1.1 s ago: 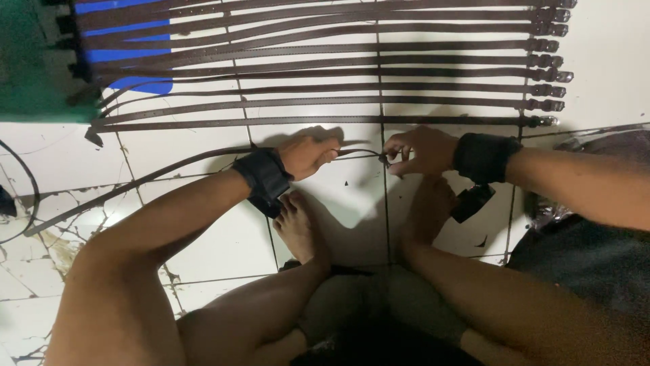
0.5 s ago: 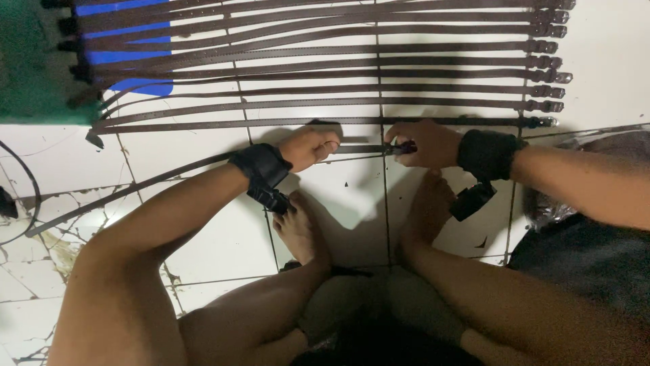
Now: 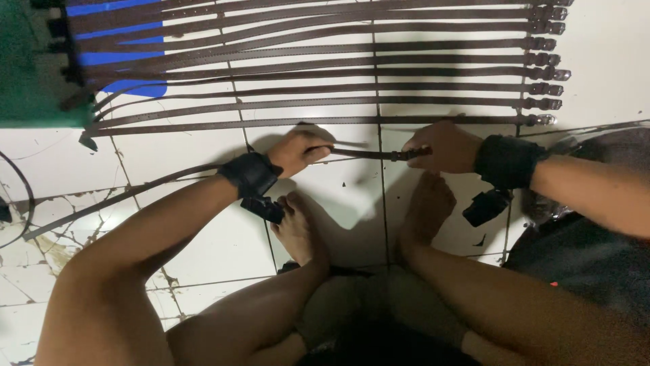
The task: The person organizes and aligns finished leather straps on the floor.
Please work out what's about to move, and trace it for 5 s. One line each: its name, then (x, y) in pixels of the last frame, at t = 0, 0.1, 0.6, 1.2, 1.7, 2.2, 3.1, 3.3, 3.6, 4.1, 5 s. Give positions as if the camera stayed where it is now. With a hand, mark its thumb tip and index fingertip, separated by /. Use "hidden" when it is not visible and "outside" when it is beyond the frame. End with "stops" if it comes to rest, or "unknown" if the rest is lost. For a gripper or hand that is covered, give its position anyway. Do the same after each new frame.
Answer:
brown leather strap with buckle: (213, 167) (216, 155) (300, 154) (287, 164) (294, 147) (279, 144) (340, 216) (341, 219) (336, 175) (332, 167) (347, 63)
left hand: (326, 152)/(331, 146) (307, 152)/(307, 147) (214, 161)/(212, 157) (176, 170)/(177, 169) (154, 167)/(145, 160) (139, 89)/(128, 54) (371, 104)/(365, 107) (372, 94)/(378, 92) (386, 92)/(396, 77) (266, 29)/outside (310, 89)/(315, 88)
right hand: (412, 163)/(407, 152) (434, 162)/(433, 153) (511, 162)/(516, 154) (496, 173)/(493, 158) (513, 152)/(504, 135) unknown

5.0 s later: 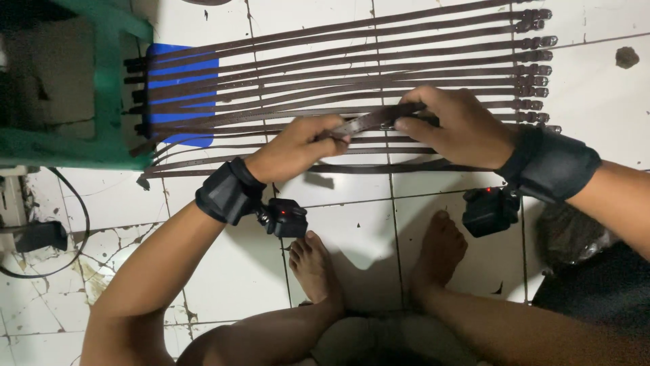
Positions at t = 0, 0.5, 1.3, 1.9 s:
brown leather strap with buckle: (368, 122) (374, 131) (375, 152) (386, 149)
left hand: (338, 140)/(342, 140) (379, 135)/(367, 137) (365, 140)/(350, 162) (375, 145)/(363, 155)
right hand: (401, 130)/(405, 110) (379, 143)/(389, 125) (381, 173)/(380, 149) (377, 167)/(386, 136)

